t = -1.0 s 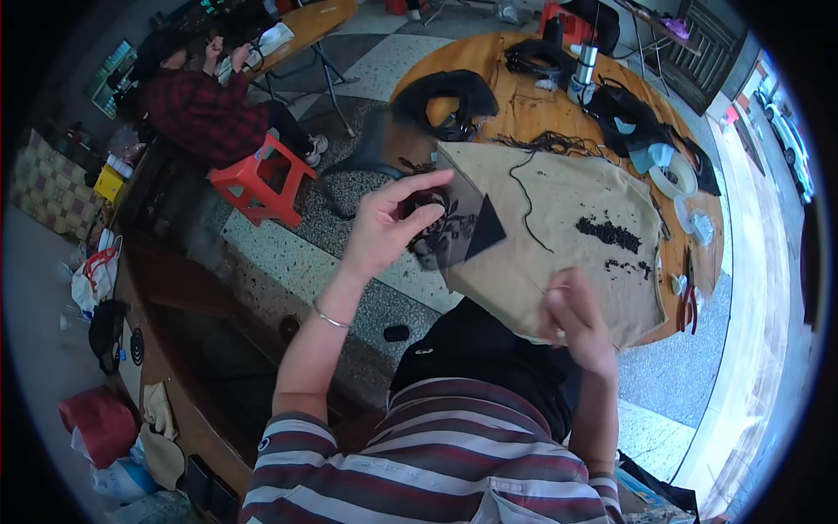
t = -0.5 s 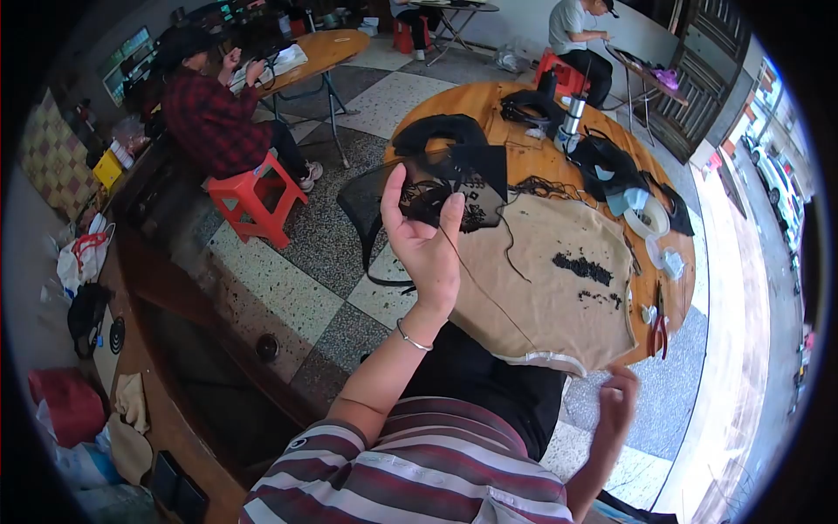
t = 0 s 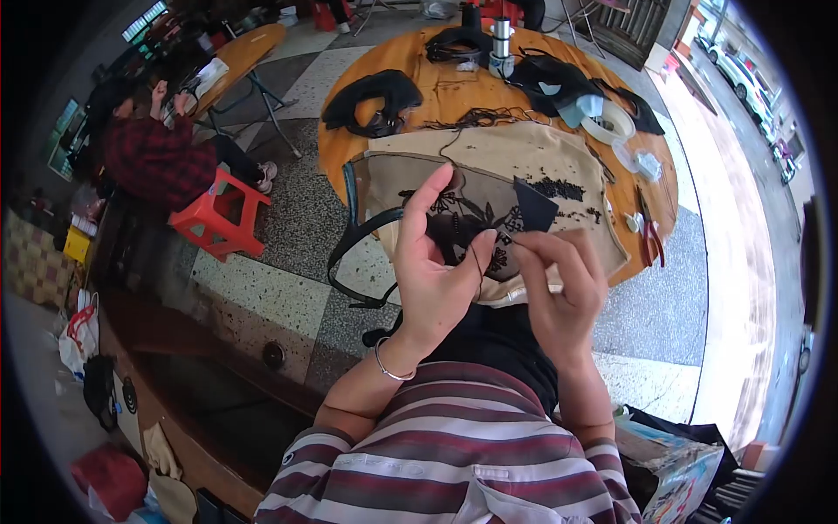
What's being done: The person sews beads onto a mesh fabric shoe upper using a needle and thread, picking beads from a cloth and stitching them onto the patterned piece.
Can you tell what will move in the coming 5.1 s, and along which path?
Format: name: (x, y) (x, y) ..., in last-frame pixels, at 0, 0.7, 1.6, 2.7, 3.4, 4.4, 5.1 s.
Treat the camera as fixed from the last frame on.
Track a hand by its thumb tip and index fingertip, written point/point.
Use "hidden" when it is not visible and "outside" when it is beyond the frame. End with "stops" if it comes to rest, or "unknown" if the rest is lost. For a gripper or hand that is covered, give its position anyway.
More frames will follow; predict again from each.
black patterned mesh shoe upper: (452, 220) (460, 221) (466, 223) (500, 223) (347, 181) (448, 230) (488, 247)
left hand: (492, 235)/(445, 168) (496, 244)/(454, 173) (503, 248)/(452, 181) (524, 260)/(505, 182) (378, 190)/(330, 140) (468, 244)/(449, 179) (507, 263)/(495, 197)
right hand: (523, 255)/(528, 240) (513, 249)/(516, 233) (517, 252)/(520, 233) (560, 214)/(543, 214) (720, 368)/(716, 364) (663, 291)/(661, 283) (513, 284)/(517, 258)

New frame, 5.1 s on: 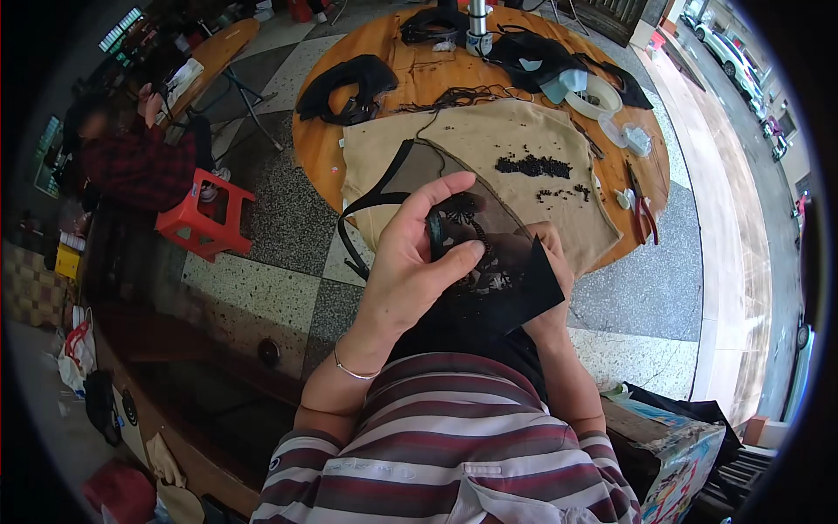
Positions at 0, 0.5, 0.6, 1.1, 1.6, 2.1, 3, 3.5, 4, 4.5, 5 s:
black patterned mesh shoe upper: (465, 233) (467, 235) (466, 235) (457, 233) (408, 231) (373, 237) (407, 247) (414, 252) (419, 240) (417, 224) (441, 211)
needle with black thread: hidden hidden hidden (497, 255) (550, 267) (520, 266) (446, 265) (446, 261) hidden hidden hidden
left hand: (485, 251)/(469, 179) (485, 252)/(471, 181) (487, 254)/(474, 182) (483, 259)/(478, 195) (429, 250)/(422, 200) (388, 243)/(374, 203) (436, 268)/(415, 214) (435, 265)/(417, 218) (444, 256)/(423, 207) (442, 241)/(413, 178) (453, 216)/(425, 160)
right hand: (495, 271)/(498, 244) (495, 271)/(497, 245) (496, 270)/(498, 245) (518, 257)/(514, 237) unknown

